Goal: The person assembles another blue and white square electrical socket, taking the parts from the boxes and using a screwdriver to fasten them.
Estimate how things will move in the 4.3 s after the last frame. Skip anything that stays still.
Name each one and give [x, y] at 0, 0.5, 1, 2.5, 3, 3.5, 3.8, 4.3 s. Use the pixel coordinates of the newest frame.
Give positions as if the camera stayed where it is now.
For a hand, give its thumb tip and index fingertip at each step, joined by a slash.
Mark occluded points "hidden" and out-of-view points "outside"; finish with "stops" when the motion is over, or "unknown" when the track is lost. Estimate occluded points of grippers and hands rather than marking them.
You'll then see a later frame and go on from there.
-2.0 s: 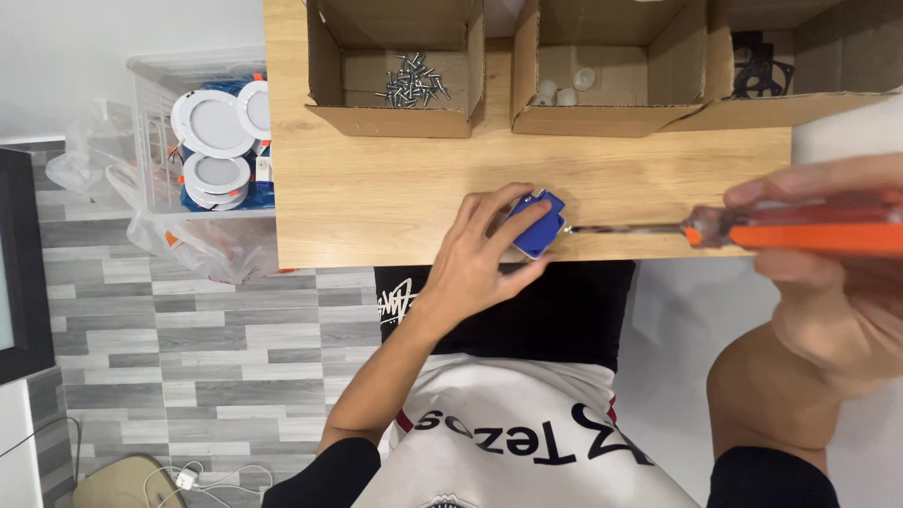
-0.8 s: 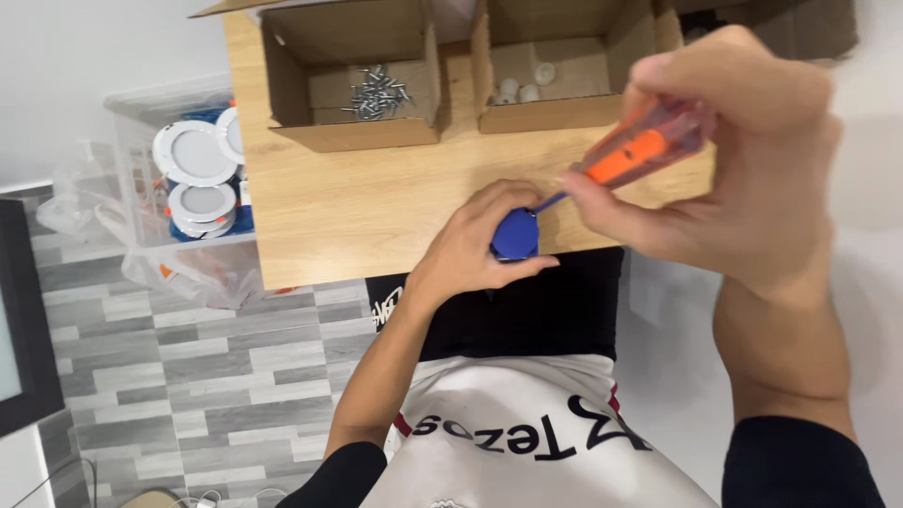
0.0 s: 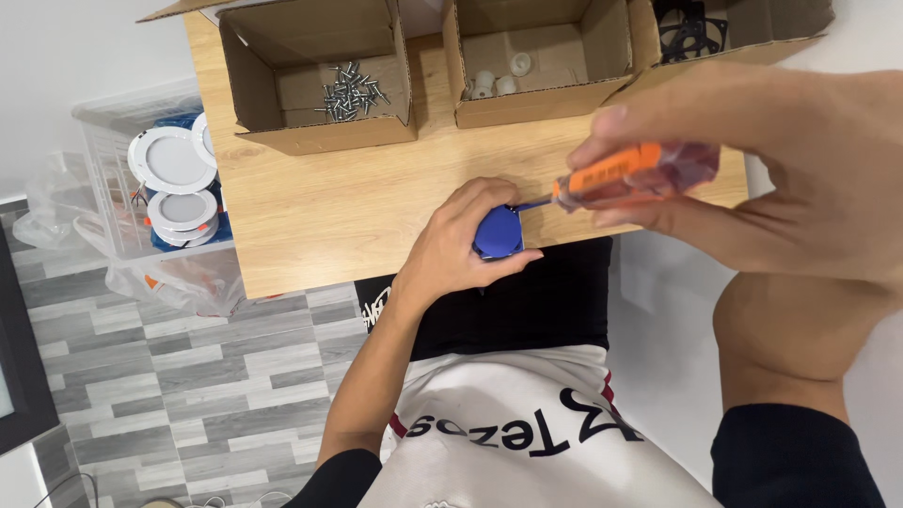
orange-handled screwdriver: [593, 186] [585, 182] [582, 180] [591, 172] [573, 181] [578, 213] [574, 193] [553, 201]
right hand: [612, 212]/[583, 132] [488, 182]/[576, 115] [581, 202]/[582, 125] [595, 216]/[542, 111] [512, 169]/[561, 146] [599, 223]/[518, 175] [526, 192]/[553, 157] [502, 199]/[532, 144]

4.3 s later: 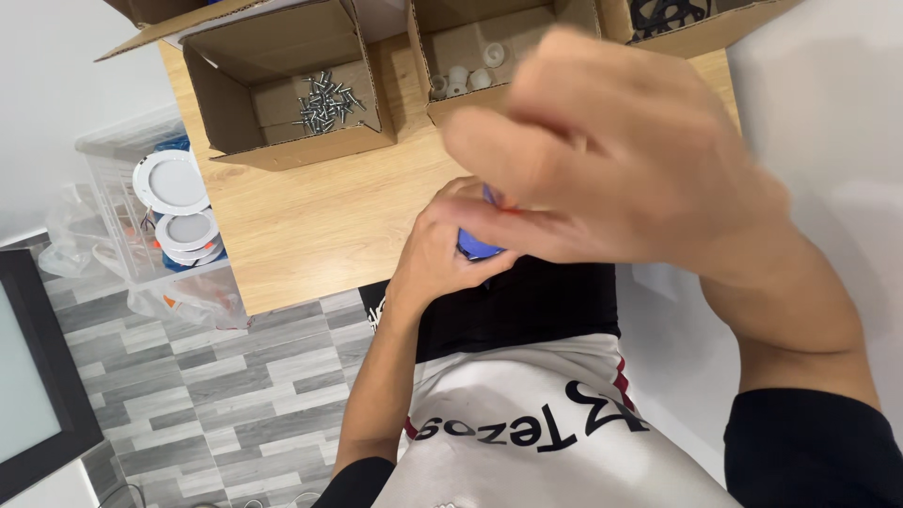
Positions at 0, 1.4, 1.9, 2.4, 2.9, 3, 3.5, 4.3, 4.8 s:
orange-handled screwdriver: [501, 200] [564, 111] [353, 65] [346, 67] [450, 66] [492, 85] [604, 204] [563, 248] [568, 287]
blue and white square socket: [480, 237] [488, 225] [485, 218] [487, 217] [475, 210] [473, 209] [467, 217] stops
small silver screw: hidden [488, 201] [480, 191] [482, 192] [474, 188] [471, 190] [468, 195] [462, 202] [462, 202]
small silver screw: hidden hidden hidden hidden [253, 77] [281, 92] [378, 210] [380, 261] [420, 295]
left hand: [519, 247]/[503, 212] [518, 250]/[477, 183] [511, 236]/[464, 176] [512, 239]/[466, 178] [513, 244]/[449, 165] [491, 242]/[429, 166] [398, 223]/[383, 183] [386, 261]/[392, 246] [418, 293]/[427, 281]
right hand: [446, 202]/[475, 142] [615, 125]/[609, 49] [379, 81]/[391, 68] [369, 78]/[380, 60] [501, 75]/[555, 27] [545, 96]/[613, 47] [666, 216]/[732, 186] [614, 261]/[651, 237] [607, 300]/[631, 288]

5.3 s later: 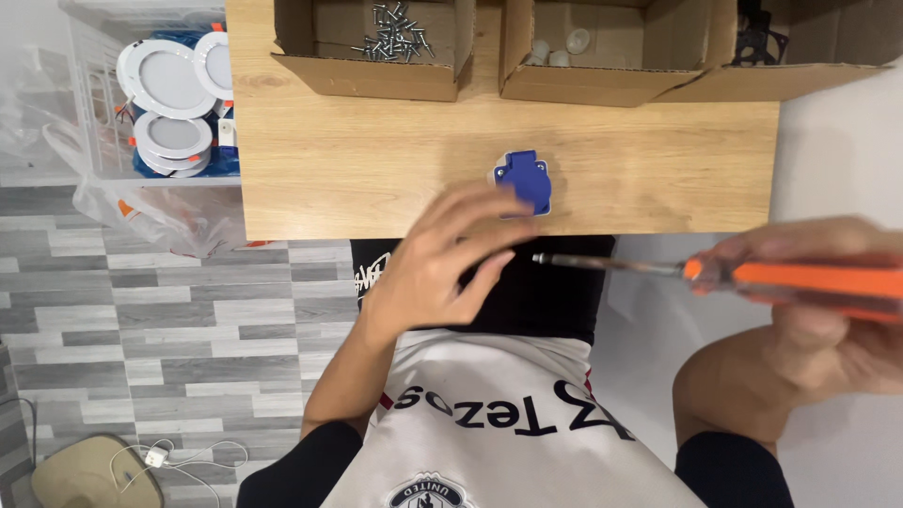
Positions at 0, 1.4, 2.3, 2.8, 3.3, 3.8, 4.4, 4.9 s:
orange-handled screwdriver: [722, 274] [694, 163] [724, 121] [721, 124] [725, 146] [719, 138] [704, 149] [713, 142]
blue and white square socket: [523, 183] [525, 214] [542, 200] stops
small silver screw: [538, 258] [563, 202] [593, 178] [593, 175] [602, 176] [604, 176] [579, 176] [594, 176]
left hand: [510, 252]/[532, 231] [554, 274]/[557, 193] [585, 242]/[569, 175] [587, 242]/[575, 176] stops
right hand: [817, 313]/[757, 258] [679, 167]/[851, 36] [733, 140]/[782, 20] [618, 116]/[782, 28] [727, 175]/[777, 37] [642, 92]/[761, 30] [795, 111]/[693, 121] [640, 157]/[769, 117]

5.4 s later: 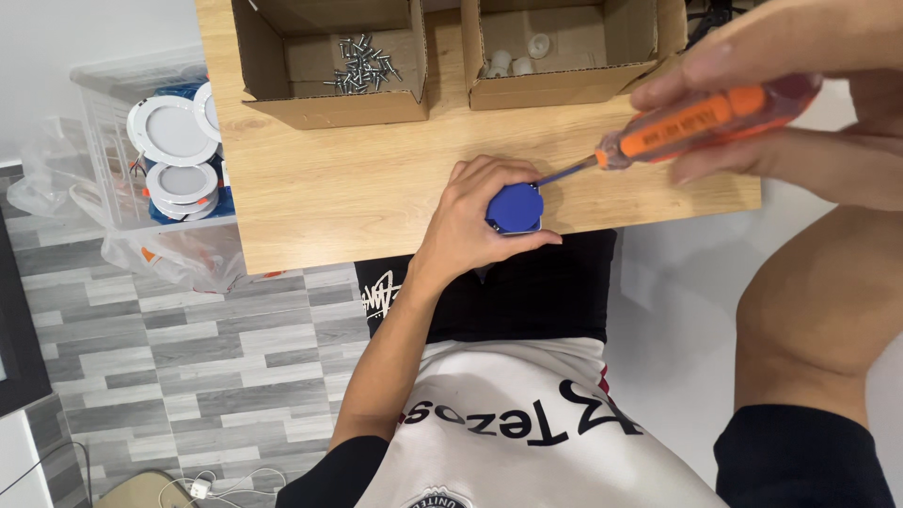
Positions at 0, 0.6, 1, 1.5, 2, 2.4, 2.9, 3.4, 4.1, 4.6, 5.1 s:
orange-handled screwdriver: [642, 140] [619, 155] [625, 161] [648, 160] [640, 150] [654, 146] [636, 142] [631, 142] [627, 147] [650, 142] [649, 135]
small silver screw: [535, 185] [541, 183] [540, 183] [547, 184] [552, 183] [565, 183] [556, 183] [549, 186] [552, 186] [563, 187] [561, 192]
right hand: [679, 174]/[688, 60] [627, 234]/[611, 66] [708, 164]/[609, 168] [589, 152]/[760, 131] [579, 140]/[674, 118] [562, 119]/[807, 145] [780, 185]/[645, 130] [600, 147]/[730, 152] [669, 155]/[626, 111] [569, 158]/[746, 133] [690, 143]/[629, 124]

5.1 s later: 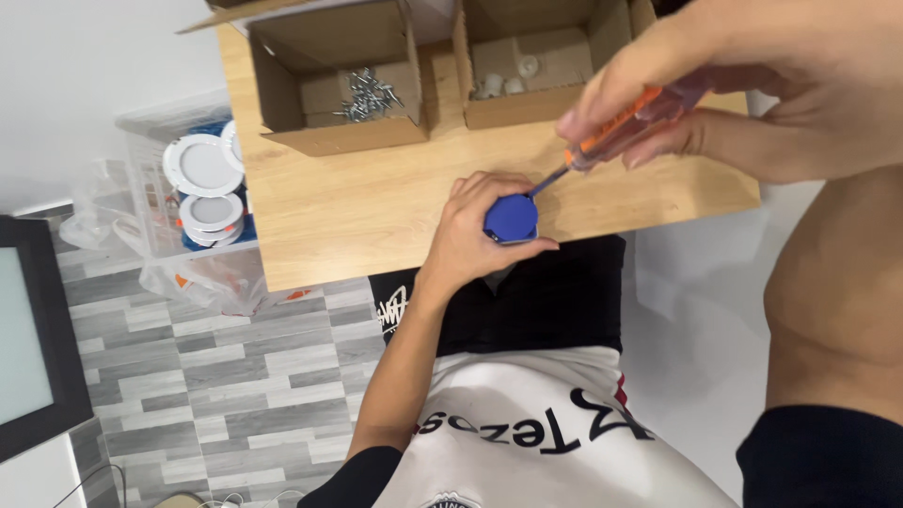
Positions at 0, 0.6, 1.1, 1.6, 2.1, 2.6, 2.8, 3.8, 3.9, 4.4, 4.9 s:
orange-handled screwdriver: [604, 138] [591, 164] [498, 93] [431, 41] [407, 35] [463, 44] [514, 59] [551, 70] [551, 68] [547, 64] [548, 73]
small silver screw: [531, 195] [500, 194] hidden hidden hidden hidden hidden hidden hidden hidden hidden
small silver screw: hidden hidden hidden hidden hidden [312, 69] [334, 76] [355, 67] [352, 68] [330, 65] [341, 70]
left hand: [556, 249]/[530, 193] [549, 245]/[524, 194] [538, 239]/[509, 189] [535, 233]/[503, 185] [539, 236]/[504, 185] [537, 251]/[502, 185] [438, 175]/[412, 149] [370, 70]/[368, 56] [368, 70]/[368, 56] [352, 67]/[353, 53] [360, 73]/[359, 59]
right hand: [643, 144]/[583, 130] [604, 183]/[582, 123] unknown

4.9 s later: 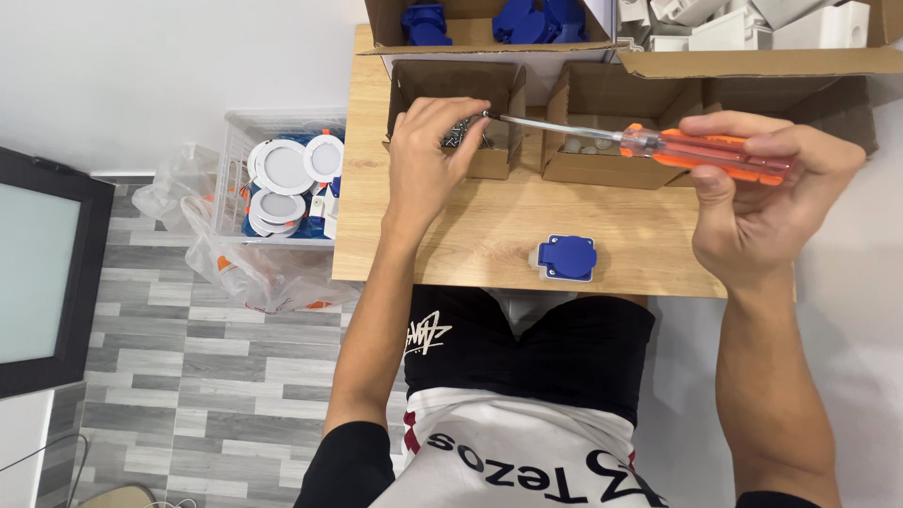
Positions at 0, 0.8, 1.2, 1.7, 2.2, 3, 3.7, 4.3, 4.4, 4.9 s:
orange-handled screwdriver: [655, 144] [729, 213] [789, 264] [740, 223] [716, 200] [711, 205] [706, 215] [710, 207] [709, 226] [690, 216]
small silver screw: [487, 113] [537, 203] [615, 272] [628, 243] [629, 236] [620, 243] [624, 242] [634, 241] [639, 240] [631, 244]
left hand: [485, 120]/[488, 110] [538, 212]/[540, 199] [549, 280]/[604, 261] [592, 305]/[599, 238] [603, 307]/[607, 236] [607, 306]/[610, 246] stops
right hand: [707, 159]/[763, 144] [801, 228]/[803, 184] [883, 256]/[822, 225] [770, 220]/[849, 155] [742, 199]/[794, 125] [651, 176]/[742, 143] [673, 222]/[729, 188] [671, 207]/[718, 154] [732, 231]/[715, 175] [645, 214]/[708, 193]

